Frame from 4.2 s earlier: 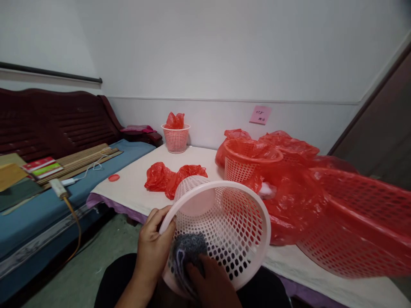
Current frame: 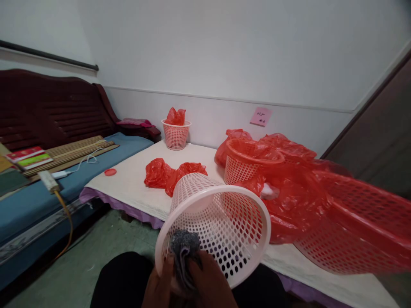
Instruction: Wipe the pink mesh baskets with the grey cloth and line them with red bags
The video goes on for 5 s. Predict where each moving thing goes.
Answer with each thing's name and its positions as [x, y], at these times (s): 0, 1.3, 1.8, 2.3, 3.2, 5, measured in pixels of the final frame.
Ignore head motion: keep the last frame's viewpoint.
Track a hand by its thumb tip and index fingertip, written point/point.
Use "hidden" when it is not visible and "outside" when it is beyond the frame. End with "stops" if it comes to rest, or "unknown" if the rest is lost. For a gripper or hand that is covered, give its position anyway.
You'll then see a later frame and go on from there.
pale pink mesh basket: hidden [223, 242] [220, 239] [222, 238] [220, 233] [228, 241]
grey cloth: [184, 255] [193, 238] [194, 270] [209, 271] [184, 254] [198, 264]
right hand: [194, 277]/[185, 259] [201, 249]/[194, 245] [201, 287]/[198, 286] [216, 287]/[211, 277] [193, 271]/[188, 267] [211, 280]/[205, 276]

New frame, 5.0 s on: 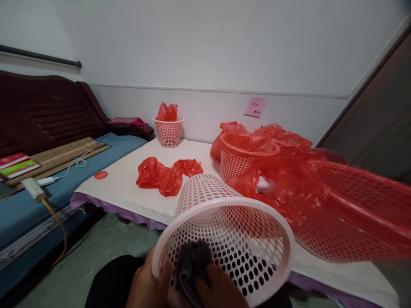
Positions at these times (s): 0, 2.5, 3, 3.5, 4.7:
grey cloth: [193, 265] [205, 231] [211, 255] [203, 269] [188, 247]
left hand: [164, 254]/[167, 252] [173, 256]/[175, 243] [170, 241]/[171, 233] [172, 229]/[172, 219] [171, 260]/[174, 248]
right hand: [206, 281]/[200, 278] [210, 239]/[201, 229] [222, 274]/[213, 273] [219, 287]/[207, 277] [191, 258]/[185, 239]

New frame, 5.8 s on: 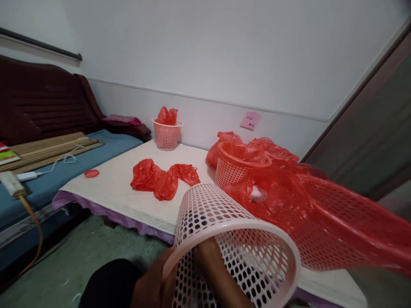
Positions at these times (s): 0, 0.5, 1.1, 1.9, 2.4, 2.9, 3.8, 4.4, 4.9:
pale pink mesh basket: [228, 248] [219, 246] [225, 254] [218, 237] [220, 252] [225, 255] [218, 257] [213, 239] [213, 248]
grey cloth: [196, 231] [187, 257] [209, 272] [182, 251] [198, 239] [206, 231] [197, 281] [185, 267] [191, 260]
left hand: [173, 265]/[178, 249] [166, 255]/[171, 243] [173, 237]/[175, 230] [170, 251]/[167, 233] [165, 262]/[171, 244] [167, 274]/[172, 254] [163, 241]/[163, 228] [174, 223]/[171, 214] [159, 238]/[159, 226]
right hand: [198, 241]/[191, 226] [197, 280]/[188, 262] [217, 298]/[210, 288] [175, 294]/[175, 258] [205, 258]/[196, 245] [196, 224]/[198, 216] [202, 298]/[201, 299] [188, 296]/[181, 274] [202, 275]/[192, 270]

